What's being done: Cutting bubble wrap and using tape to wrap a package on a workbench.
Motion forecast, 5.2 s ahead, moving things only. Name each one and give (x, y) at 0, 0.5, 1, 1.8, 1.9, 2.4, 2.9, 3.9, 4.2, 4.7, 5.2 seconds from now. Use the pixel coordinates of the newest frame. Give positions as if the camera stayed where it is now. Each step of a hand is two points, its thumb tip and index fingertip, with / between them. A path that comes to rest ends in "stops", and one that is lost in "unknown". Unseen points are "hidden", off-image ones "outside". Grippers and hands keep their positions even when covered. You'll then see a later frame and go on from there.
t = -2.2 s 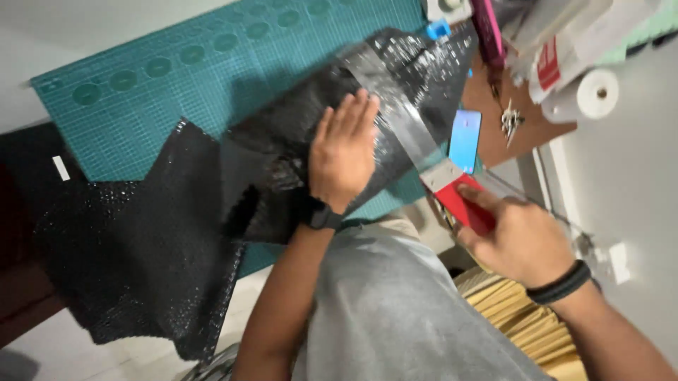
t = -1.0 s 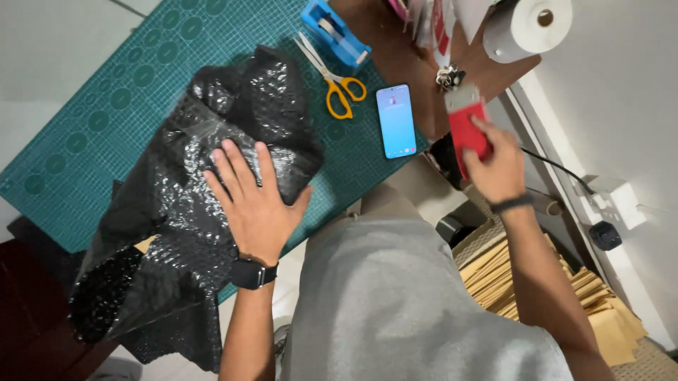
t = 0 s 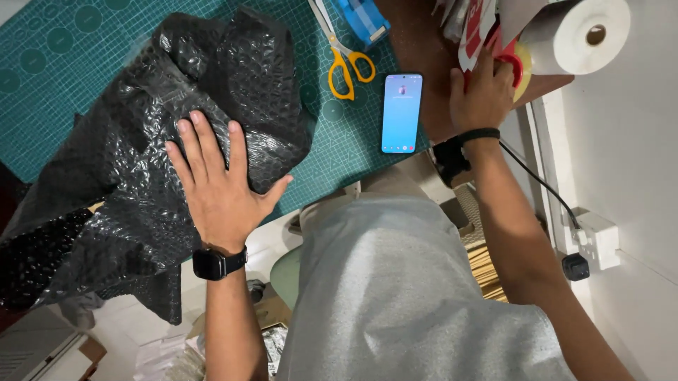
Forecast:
red packing tape dispenser: (502, 68) (486, 80) stops
black bubble-wrapped package: (169, 159) (169, 159) (175, 173) (159, 172) (157, 170) (142, 176) (151, 167) (166, 162) (176, 159) (167, 162) (158, 157)
left hand: (295, 175)/(234, 122) (295, 176)/(236, 122) (206, 60)/outside (126, 31)/(160, 49) (135, 40)/outside (236, 80)/(230, 70) (242, 67)/(242, 52) (238, 86)/(256, 53) (220, 90)/(236, 104) (204, 164)/(190, 139) (197, 136)/(170, 140)
right hand: (459, 70)/(485, 50) (414, 124)/(419, 107) (286, 94)/(322, 27) (261, 104)/(293, 38) (266, 106)/(294, 48) (239, 130)/(271, 72) (255, 71)/(278, 39) (260, 100)/(275, 96) (248, 127)/(260, 84) (240, 159)/(212, 143) (231, 160)/(205, 140)

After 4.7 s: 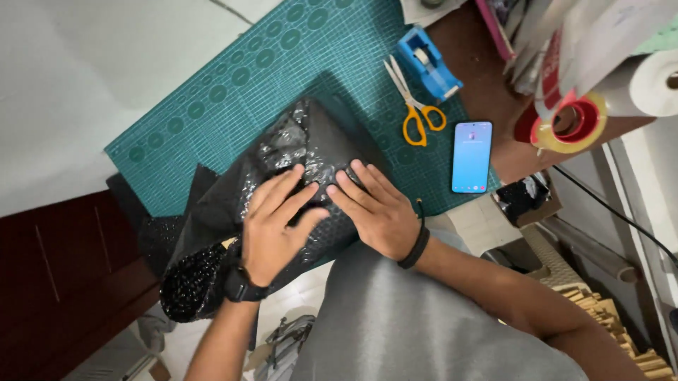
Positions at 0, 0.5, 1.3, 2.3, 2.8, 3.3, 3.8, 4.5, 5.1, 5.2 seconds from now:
red packing tape dispenser: (563, 122) (563, 122) (563, 122) (579, 119) (614, 202) (611, 306) (368, 163) (352, 162) (421, 243) (449, 258)
black bubble-wrapped package: (284, 201) (277, 198) (271, 201) (273, 209) (273, 207) (265, 207) (278, 197) (276, 205) (276, 199) (276, 195)
left hand: (321, 203)/(313, 183) (314, 181)/(289, 184) (314, 188)/(299, 190) (312, 192)/(318, 187) (341, 230)/(309, 190) (347, 249)/(306, 198) (344, 237)/(304, 197) (340, 242)/(299, 199) (350, 238)/(313, 193) (351, 239)/(312, 193)
right hand: (346, 199)/(327, 186) (341, 200)/(323, 184) (327, 202)/(319, 193) (542, 118)/(573, 101) (624, 225)/(650, 203) (639, 366)/(676, 282) (392, 188)/(356, 124) (315, 155)/(333, 132) (406, 257)/(408, 229) (420, 252)/(423, 237)

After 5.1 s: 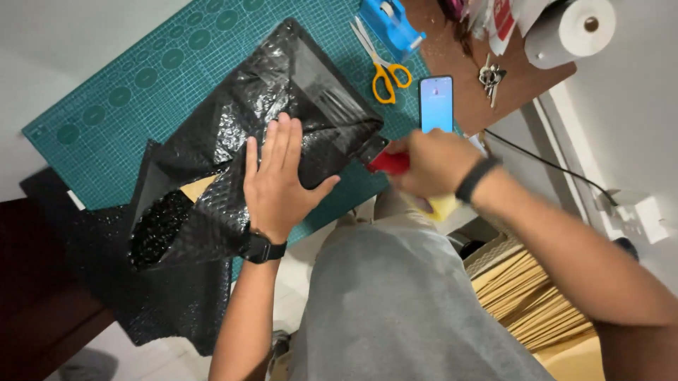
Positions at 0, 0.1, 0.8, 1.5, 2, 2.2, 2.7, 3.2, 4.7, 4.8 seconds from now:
red packing tape dispenser: (408, 175) (437, 189) (474, 163) (512, 147) (495, 160) (464, 180) (439, 209) (441, 212) (407, 208) (392, 199)
left hand: (338, 175)/(299, 119) (339, 176)/(298, 119) (411, 144)/(394, 125) (432, 163)/(426, 158) (419, 176)/(409, 167) (397, 191)/(388, 178) (383, 203)/(373, 194) (366, 210)/(357, 201) outside/(202, 13) outside/(204, 0)
right hand: (396, 185)/(393, 165) (407, 184)/(406, 176) (468, 210)/(459, 174) (486, 215)/(468, 185) (461, 230)/(450, 201) (439, 242)/(427, 215) (420, 257)/(410, 231) (416, 254)/(400, 231) (403, 239)/(401, 188) (392, 233)/(389, 181)

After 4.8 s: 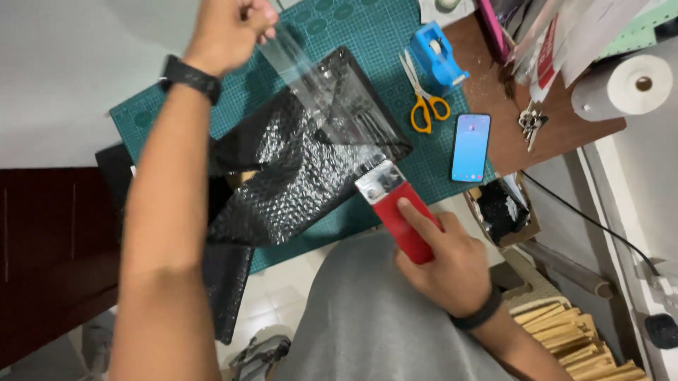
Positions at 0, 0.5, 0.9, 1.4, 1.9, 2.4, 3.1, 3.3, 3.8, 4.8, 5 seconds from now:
red packing tape dispenser: (400, 214) (390, 203) (387, 201) (402, 217) (413, 216) (410, 213) (403, 218) (402, 216) (422, 212) (410, 266) (394, 260)
left hand: (275, 12)/(274, 27) (316, 72)/(322, 70) (334, 49)/(332, 24) (378, 82)/(370, 53) (410, 192)/(422, 173) (400, 179)/(411, 166) (388, 167)/(405, 158) (384, 162)/(403, 156) (393, 166)/(407, 158) (385, 231)/(390, 227) (366, 218)/(367, 223)
right hand: (401, 250)/(405, 201) (389, 238)/(392, 192) (388, 233)/(391, 189) (403, 250)/(405, 205) (400, 234)/(409, 205) (399, 227)/(404, 198) (400, 252)/(404, 210) (400, 247)/(404, 208) (405, 219)/(400, 194) (412, 302)/(416, 263) (401, 294)/(397, 255)

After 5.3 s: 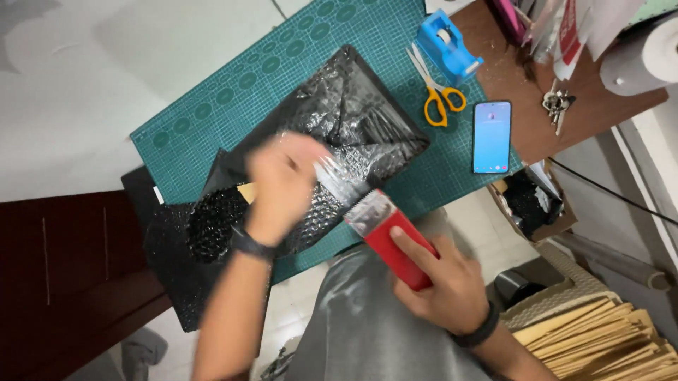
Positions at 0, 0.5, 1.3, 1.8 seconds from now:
red packing tape dispenser: (392, 239) (418, 227) (502, 225) (592, 107)
black bubble-wrapped package: (312, 153) (321, 154) (336, 144) (321, 159)
left hand: (304, 147)/(324, 154) (299, 84)/(298, 85) (355, 85)/(336, 39) (394, 187)/(419, 150)
right hand: (401, 278)/(398, 230) (418, 264)/(422, 218) (503, 243)/(502, 208) (567, 135)/(587, 101)

